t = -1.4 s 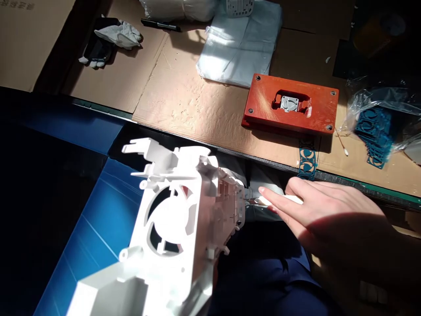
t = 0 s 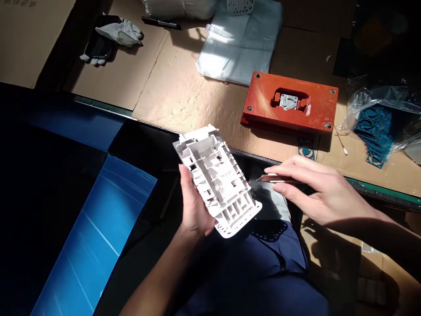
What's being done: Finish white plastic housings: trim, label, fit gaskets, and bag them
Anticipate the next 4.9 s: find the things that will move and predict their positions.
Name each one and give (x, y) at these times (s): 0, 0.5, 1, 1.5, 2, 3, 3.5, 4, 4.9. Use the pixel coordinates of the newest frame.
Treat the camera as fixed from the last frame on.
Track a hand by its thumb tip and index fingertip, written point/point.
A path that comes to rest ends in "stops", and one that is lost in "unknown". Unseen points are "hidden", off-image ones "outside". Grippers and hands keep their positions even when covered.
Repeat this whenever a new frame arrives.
white plastic housing: (217, 182) (241, 189) (242, 190) (242, 190) (213, 170) (184, 164) (184, 165) stops
craft knife: (275, 178) (266, 176) (268, 177) (266, 178) (280, 162) (256, 189) (256, 188) (256, 189) (252, 190)
left hand: (182, 163)/(216, 155) (222, 160)/(241, 160) (225, 161)/(254, 165) (227, 162)/(250, 166) (204, 156)/(217, 158) (215, 170)/(199, 155) (213, 170)/(198, 158) (213, 172)/(198, 160) (213, 172)/(194, 156)
right hand: (279, 187)/(265, 175) (261, 257)/(237, 226) (261, 248)/(238, 223) (259, 247)/(241, 222) (274, 171)/(271, 155) (245, 193)/(248, 168) (245, 194)/(249, 172) (245, 192)/(247, 171) (239, 201)/(245, 180)

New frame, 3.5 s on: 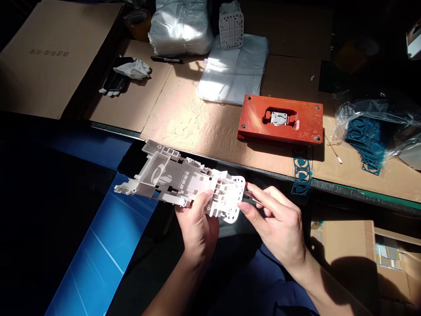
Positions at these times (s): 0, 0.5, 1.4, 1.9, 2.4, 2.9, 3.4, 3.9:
white plastic housing: (185, 182) (185, 182) (183, 183) (167, 177) (230, 214) (236, 248) (237, 246) (247, 241)
craft knife: (253, 201) (253, 201) (249, 203) (254, 214) (295, 192) (299, 166) (304, 167) (281, 190)
left hand: (212, 185)/(198, 174) (212, 187)/(199, 176) (212, 187)/(195, 173) (199, 183)/(189, 177) (206, 185)/(233, 187) (208, 196)/(261, 226) (203, 197)/(259, 229) (232, 203)/(261, 212)
right hand: (242, 207)/(245, 186) (242, 205)/(244, 185) (237, 214)/(242, 193) (250, 214)/(248, 208) (294, 202)/(285, 184) (263, 208)/(253, 184) (265, 208)/(261, 187) (269, 192)/(262, 197)

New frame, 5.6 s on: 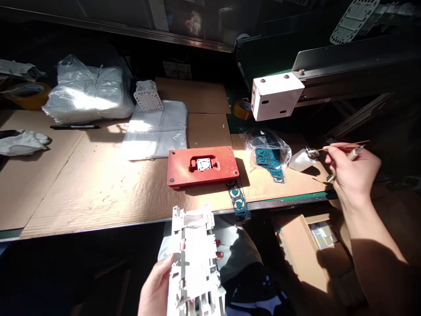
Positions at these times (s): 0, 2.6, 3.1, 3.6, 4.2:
white plastic housing: (195, 263) hidden hidden (230, 262) (214, 278)
craft knife: (344, 164) hidden hidden (320, 262) (246, 254)
silver label with yellow marks: hidden hidden hidden (300, 242) (214, 266)
cotton swab: (343, 146) (258, 175) stops

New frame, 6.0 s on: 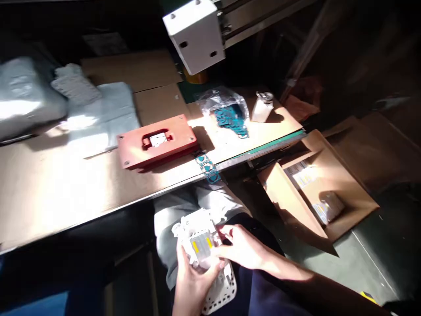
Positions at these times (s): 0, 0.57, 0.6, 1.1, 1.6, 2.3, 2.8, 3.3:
white plastic housing: (207, 256) (189, 266) (189, 267) (196, 266) (199, 269) (195, 264) (178, 258) (176, 245)
craft knife: hidden (209, 246) (210, 246) (217, 245) (215, 241) (212, 235) (219, 178) (224, 178)
silver label with yellow marks: (203, 247) (187, 257) (187, 257) (195, 255) (198, 261) (195, 258) (172, 249) (173, 240)
teal square gasket: hidden hidden hidden hidden hidden hidden (204, 178) (203, 168)
left hand: (224, 265)/(189, 228) (204, 271)/(175, 236) (204, 270)/(178, 237) (211, 270)/(186, 240) (212, 275)/(190, 247) (212, 267)/(189, 242) (173, 246)/(170, 232) (172, 242)/(169, 225)

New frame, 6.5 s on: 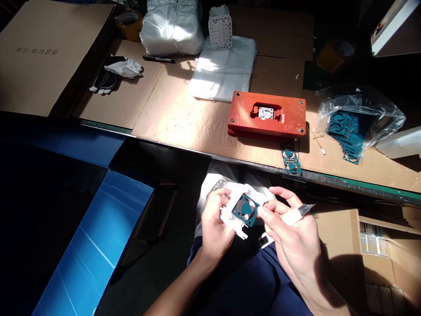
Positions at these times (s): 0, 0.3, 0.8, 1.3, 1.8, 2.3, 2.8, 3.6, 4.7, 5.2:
white plastic housing: (238, 207) (238, 207) (236, 206) (235, 206) (234, 206) (231, 190) (330, 78) (283, 65) (214, 177) (211, 178)
craft knife: (288, 221) (286, 221) (284, 220) (275, 220) (275, 219) (317, 211) outside hidden hidden hidden
silver label with yellow marks: hidden hidden hidden hidden hidden hidden (314, 89) (272, 85) hidden hidden
teal square gasket: (245, 209) (246, 208) (244, 206) (241, 206) (238, 206) (224, 187) hidden hidden hidden hidden
clear plastic bag: hidden hidden hidden hidden hidden hidden hidden hidden (205, 63) (216, 75)
left hand: (243, 210)/(236, 211) (241, 210)/(235, 212) (239, 208)/(234, 209) (240, 209)/(233, 210) (240, 208)/(231, 209) (244, 198)/(233, 182) (255, 167)/(248, 158) (228, 176)/(227, 172) (187, 156)/(215, 157) (193, 171)/(208, 164)
right hand: (262, 209)/(270, 192) (262, 207)/(268, 192) (262, 204)/(267, 191) (251, 206)/(251, 217) (253, 206)/(254, 219) (287, 198)/(285, 183) (360, 86)/(420, 23) (292, 82)/(278, 32) (225, 80)/(231, 88) (211, 89)/(215, 86)

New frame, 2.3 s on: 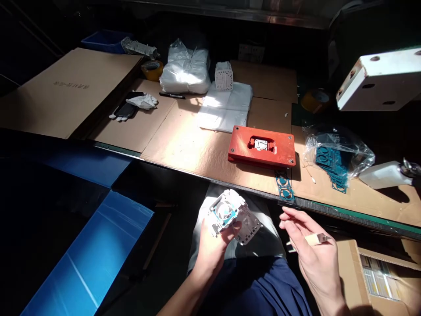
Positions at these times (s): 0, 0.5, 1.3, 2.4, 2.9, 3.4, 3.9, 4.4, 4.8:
white plastic housing: (232, 216) (308, 128) (272, 119) (216, 203) (213, 204) (215, 204) (218, 205) (211, 239) (230, 251)
craft knife: (310, 241) (383, 141) hidden hidden hidden hidden (244, 176) (279, 218) (269, 223)
silver label with yellow marks: hidden (298, 134) (264, 131) hidden hidden hidden hidden hidden hidden
teal square gasket: (224, 212) hidden hidden hidden hidden hidden hidden (211, 209) hidden
clear plastic bag: hidden hidden hidden (212, 106) (220, 111) (214, 110) (225, 151) (255, 195) (265, 189)
left hand: (243, 225)/(233, 208) (253, 195)/(247, 186) (228, 202)/(227, 198) (193, 182)/(217, 183) (198, 196)/(210, 189) unknown
right hand: (283, 226)/(281, 211) (329, 137)/(362, 101) (279, 132)/(268, 96) (228, 119)/(232, 124) (215, 122)/(219, 119) (228, 110)/(231, 111) (226, 180)/(234, 190) (262, 204)/(263, 204) (248, 220)/(238, 221)

